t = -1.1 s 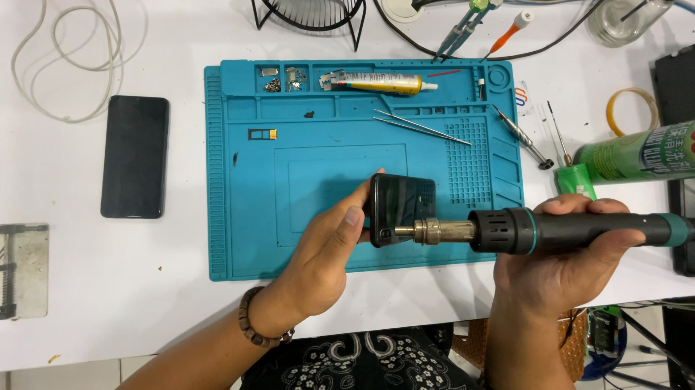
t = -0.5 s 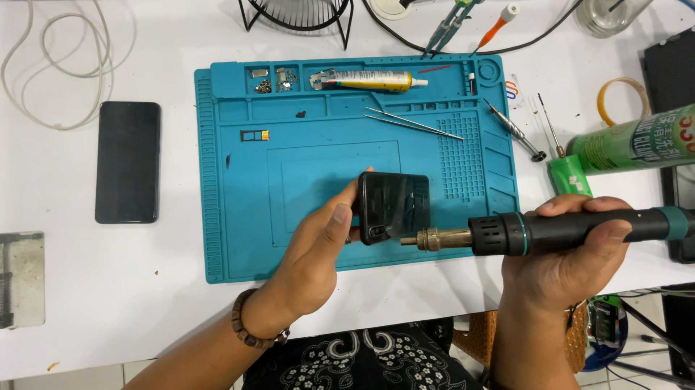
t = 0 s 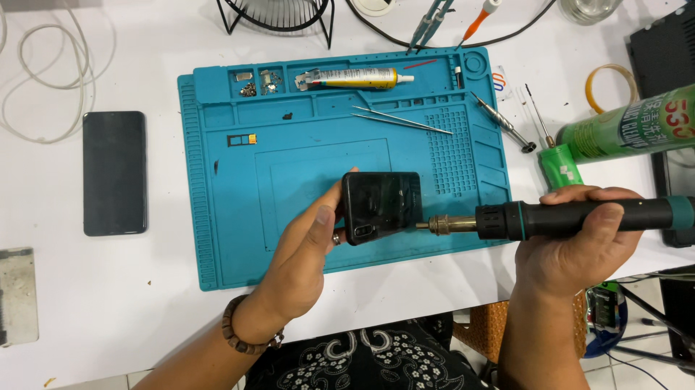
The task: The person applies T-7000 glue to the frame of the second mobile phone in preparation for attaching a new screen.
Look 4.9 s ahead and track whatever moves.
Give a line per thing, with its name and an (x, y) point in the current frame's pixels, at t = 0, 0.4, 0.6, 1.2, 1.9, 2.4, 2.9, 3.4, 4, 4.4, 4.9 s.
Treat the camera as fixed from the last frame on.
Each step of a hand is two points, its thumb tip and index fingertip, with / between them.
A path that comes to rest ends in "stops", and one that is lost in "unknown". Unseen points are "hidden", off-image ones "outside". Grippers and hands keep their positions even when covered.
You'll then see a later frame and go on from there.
black phone with rear camera: (381, 206) (382, 207) (382, 207) (390, 210) (390, 208) (392, 208) (397, 212) (395, 213) (387, 213) (388, 211) (382, 207)
black and teal hot air gun: (554, 219) (556, 202) (557, 185) (551, 191) (556, 222) (554, 194) (548, 206) (548, 205) (547, 200) (558, 208) (562, 207)
left hand: (327, 211)/(357, 171) (325, 210)/(356, 171) (325, 212)/(356, 174) (337, 219)/(368, 173) (339, 212)/(366, 171) (338, 216)/(366, 174) (343, 218)/(371, 175) (342, 217)/(369, 175) (339, 211)/(366, 170) (360, 208)/(377, 180) (350, 200)/(369, 179)
right hand: (614, 206)/(598, 196) (607, 186)/(595, 183) (608, 173)/(597, 170) (632, 200)/(598, 174) (618, 213)/(597, 198) (619, 198)/(597, 180) (614, 216)/(586, 193) (619, 210)/(590, 187) (608, 201)/(587, 186) (617, 200)/(603, 189) (620, 194)/(600, 188)

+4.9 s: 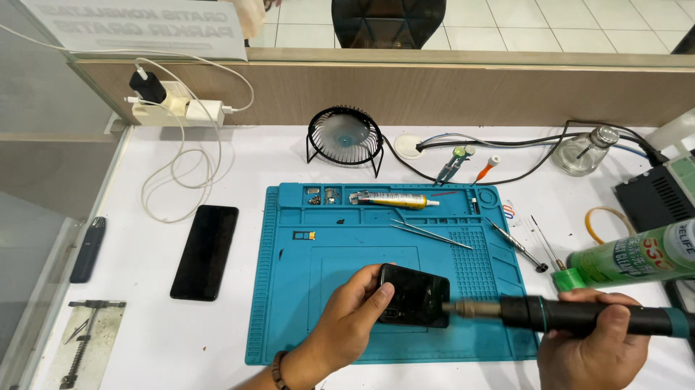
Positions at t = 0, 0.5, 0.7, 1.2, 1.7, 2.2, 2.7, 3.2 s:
black and teal hot air gun: (572, 316) (573, 317) (573, 314) (573, 322) (563, 322) (557, 321) (560, 317) (554, 311)
left hand: (389, 285)/(404, 273) (382, 289)/(400, 278) (380, 288)/(397, 274) (377, 289)/(395, 272) (375, 287)/(398, 271) (374, 290)/(394, 266) (375, 290)/(395, 266) (389, 294)/(390, 264)
right hand: (618, 308)/(602, 302) (621, 302)/(603, 301) (625, 302)/(608, 298) (619, 307)/(602, 301) (615, 312)/(592, 300) (612, 310)/(589, 296) (611, 311)/(585, 296) (601, 303)/(586, 292)

